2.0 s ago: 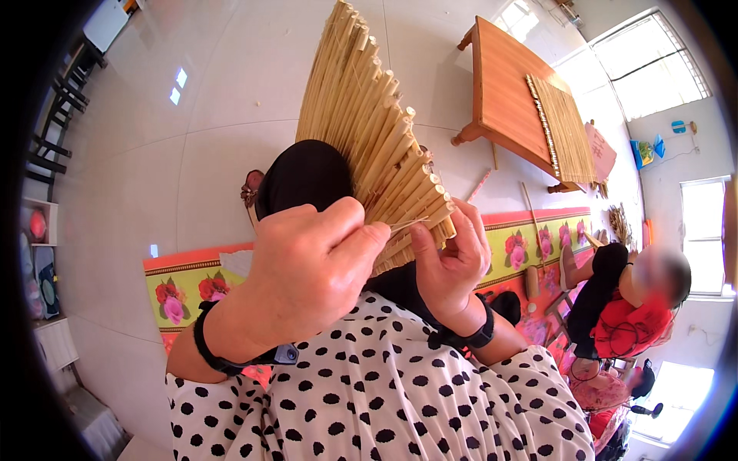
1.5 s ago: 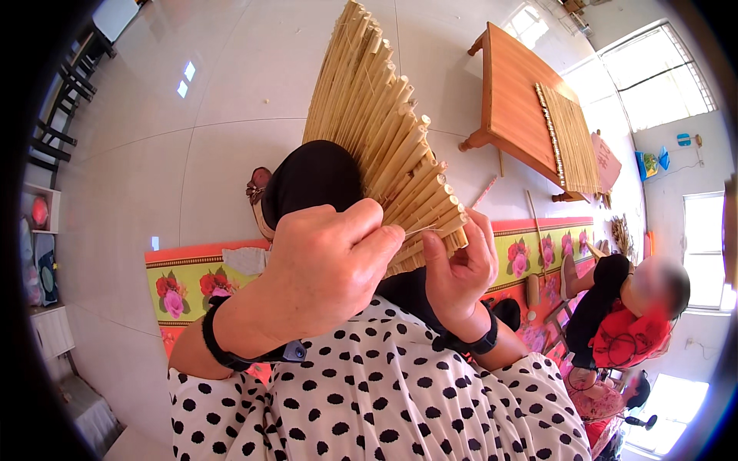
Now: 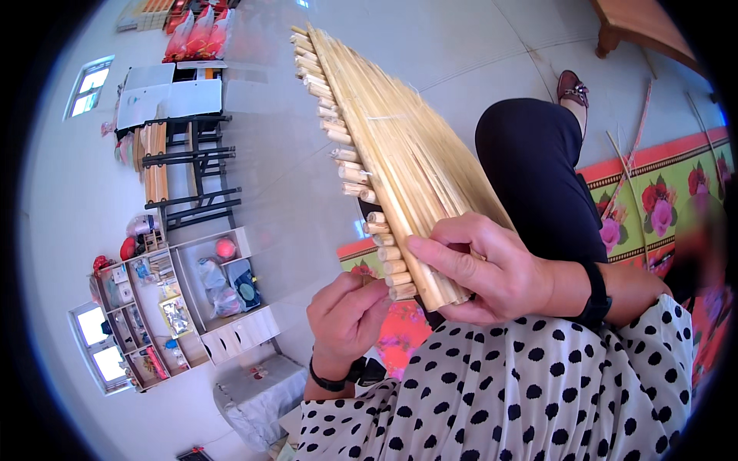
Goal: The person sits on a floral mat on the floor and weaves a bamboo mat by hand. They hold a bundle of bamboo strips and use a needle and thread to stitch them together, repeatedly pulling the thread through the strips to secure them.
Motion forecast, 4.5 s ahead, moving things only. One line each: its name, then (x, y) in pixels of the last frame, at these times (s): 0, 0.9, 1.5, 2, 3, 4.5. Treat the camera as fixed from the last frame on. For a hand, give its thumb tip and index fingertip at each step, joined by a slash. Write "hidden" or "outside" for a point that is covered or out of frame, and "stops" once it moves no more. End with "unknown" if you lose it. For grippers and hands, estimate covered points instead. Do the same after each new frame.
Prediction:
stitched bamboo mat: (406, 167) (410, 149) (411, 138) (416, 134) (409, 152) (397, 150)
needle with white thread: (378, 280) (401, 275) (409, 260) (416, 247) hidden hidden
left hand: (389, 290)/(384, 282) (398, 283)/(398, 275) (400, 279)/(409, 272) (415, 268)/(418, 261) (401, 274)/(396, 265) (408, 263)/(400, 266)
right hand: (441, 301)/(413, 241) (456, 283)/(434, 224) (459, 280)/(438, 220) (469, 270)/(448, 214) (439, 291)/(411, 232) (457, 264)/(424, 217)

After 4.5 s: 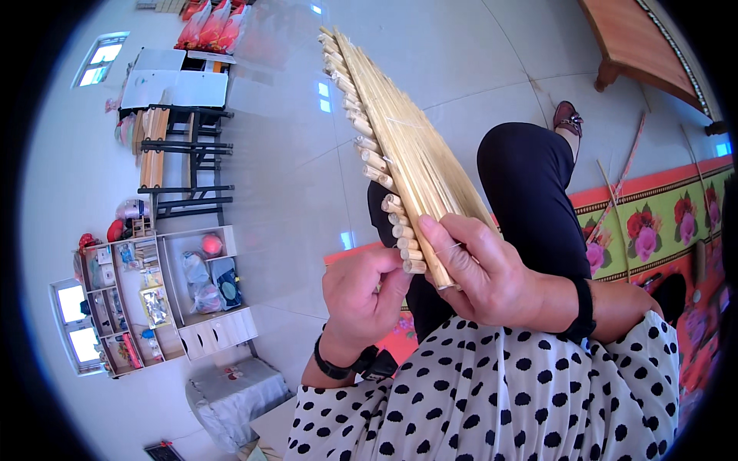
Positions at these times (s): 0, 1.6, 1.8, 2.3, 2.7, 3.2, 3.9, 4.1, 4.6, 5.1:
stitched bamboo mat: (406, 156) (369, 123) (345, 132) (377, 132) (385, 131) (442, 98) (492, 104) (497, 106) (495, 120) (482, 108)
needle with white thread: hidden (393, 241) (349, 112) (368, 45) (373, 42) hidden hidden hidden hidden hidden
left hand: (405, 263)/(397, 264) (315, 207)/(288, 171) (326, 174)/(327, 123) (340, 126)/(323, 89) (356, 127)/(345, 104) (426, 114)/(409, 96) (536, 173)/(523, 128) (562, 204)/(553, 162) (580, 176)/(573, 167) (542, 168)/(534, 167)
right hand: (450, 267)/(426, 216) (409, 220)/(389, 159) (406, 192)/(370, 136) (416, 98)/(392, 60) (418, 84)/(402, 46) (482, 23)/(473, 2) (545, 61)/(582, 107) (575, 97)/(597, 133) (589, 127)/(608, 161) (571, 128)/(601, 151)

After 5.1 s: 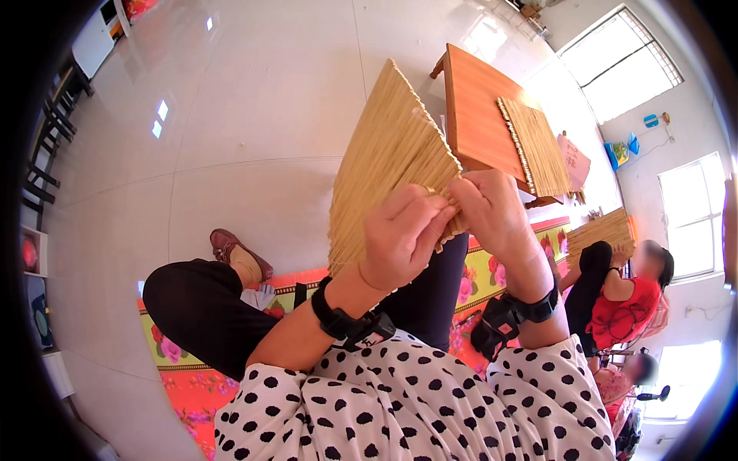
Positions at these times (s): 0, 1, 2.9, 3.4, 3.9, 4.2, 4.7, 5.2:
stitched bamboo mat: (386, 161) (413, 195) (394, 196) (385, 190) (393, 187) (370, 174) (373, 170) (371, 154)
needle with white thread: hidden (436, 159) hidden hidden hidden (408, 218) (399, 228) (354, 195)
left hand: (442, 207)/(438, 206) (421, 157)/(405, 172) unknown
right hand: (457, 187)/(469, 205) (464, 188)/(473, 209) (457, 179)/(465, 197) (410, 228)/(421, 185) (417, 219)/(431, 182) (415, 225)/(427, 186) (415, 241)/(425, 201) (409, 177)/(418, 160)

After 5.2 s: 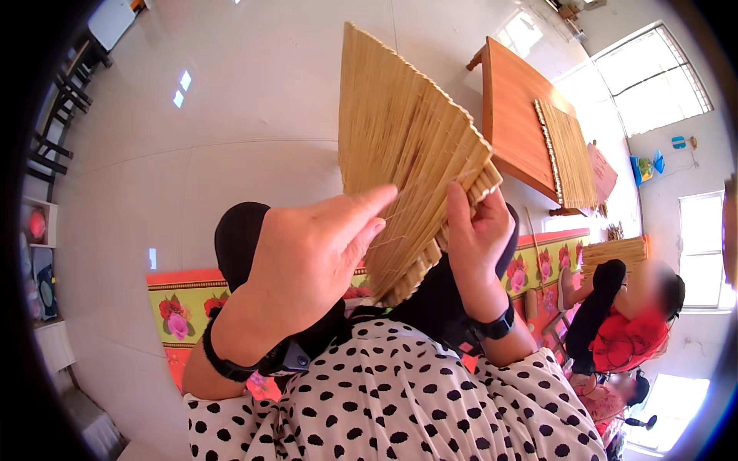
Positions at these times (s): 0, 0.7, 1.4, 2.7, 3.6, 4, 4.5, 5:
stitched bamboo mat: (409, 156) (338, 151) (331, 137) (341, 138) (304, 202) (310, 200) (318, 202) (288, 168)
needle with white thread: (393, 210) (357, 170) (371, 145) (378, 147) hidden hidden hidden (284, 239)
left hand: (368, 220)/(386, 196) (325, 204)/(335, 182) (333, 185)/(345, 160) (336, 186)/(351, 161) (245, 304)/(247, 296) (244, 317)/(241, 309) (251, 316)/(248, 305) (258, 265)/(269, 243)
right hand: (449, 187)/(460, 168) (396, 165)/(405, 141) (399, 148)/(407, 123) (403, 151)/(420, 142) (309, 294)/(298, 234) (305, 296)/(294, 245) (320, 297)/(304, 250) (332, 235)/(323, 176)

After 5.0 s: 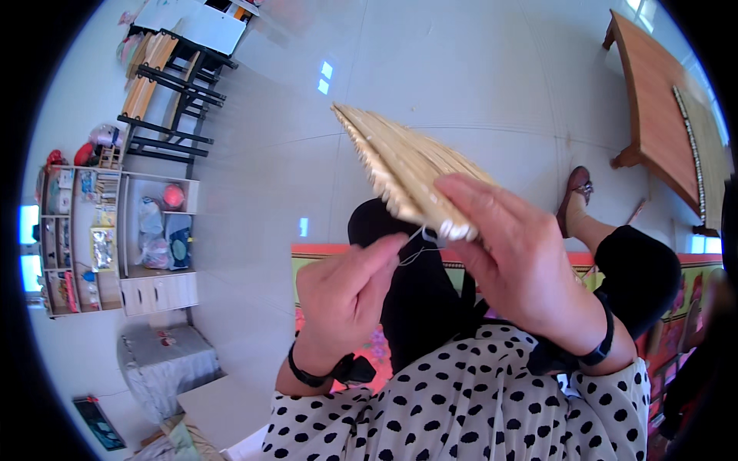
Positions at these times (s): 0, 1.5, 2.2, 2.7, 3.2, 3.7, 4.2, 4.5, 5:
stitched bamboo mat: (417, 171) (441, 179) (449, 188) (453, 190) (453, 193) (457, 193) (459, 190) (462, 189) (465, 193)
left hand: (388, 255)/(399, 238) (388, 265)/(405, 239) (380, 282)/(382, 273) (387, 285)/(389, 278) (379, 299)/(382, 285) (391, 287)/(390, 283) (403, 282)/(400, 272) (404, 282)/(402, 270) (408, 282)/(402, 277)
right hand: (460, 237)/(450, 181) (454, 245)/(444, 192) (452, 280)/(441, 222) (457, 284)/(446, 231) (462, 296)/(448, 233) (463, 285)/(452, 233) (462, 279)/(454, 227) (463, 279)/(456, 226) (464, 286)/(455, 232)

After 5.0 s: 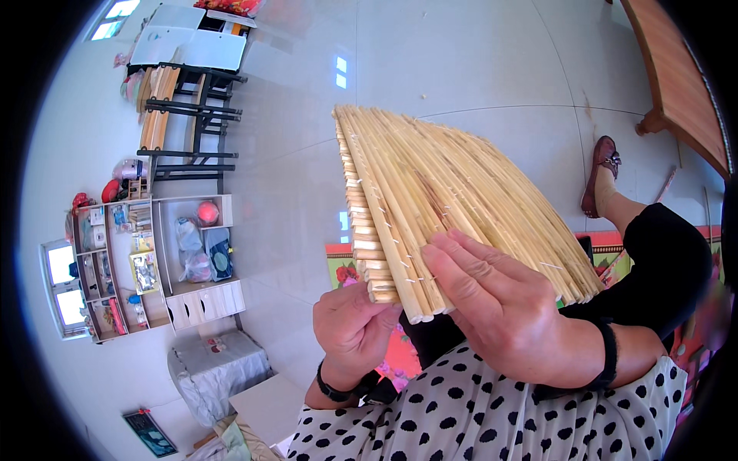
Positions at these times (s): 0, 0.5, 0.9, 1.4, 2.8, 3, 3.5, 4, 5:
stitched bamboo mat: (452, 204) (457, 207) (455, 204) (456, 200) (432, 173) (429, 171) (433, 185) (434, 178) (391, 179)
left hand: (403, 297)/(397, 293) (390, 294)/(385, 292) (391, 292)/(386, 299) (390, 275)/(382, 275) (332, 183)/(288, 169) (330, 174)/(285, 165) (318, 191)/(279, 184) (312, 190)/(267, 176) (335, 164)/(332, 116)
right hand: (459, 300)/(439, 251) (454, 308)/(434, 247) (450, 288)/(428, 245) (443, 284)/(424, 234) (376, 224)/(362, 170) (365, 234)/(349, 181) (361, 248)/(344, 192) (362, 251)/(345, 190) (417, 211)/(361, 171)

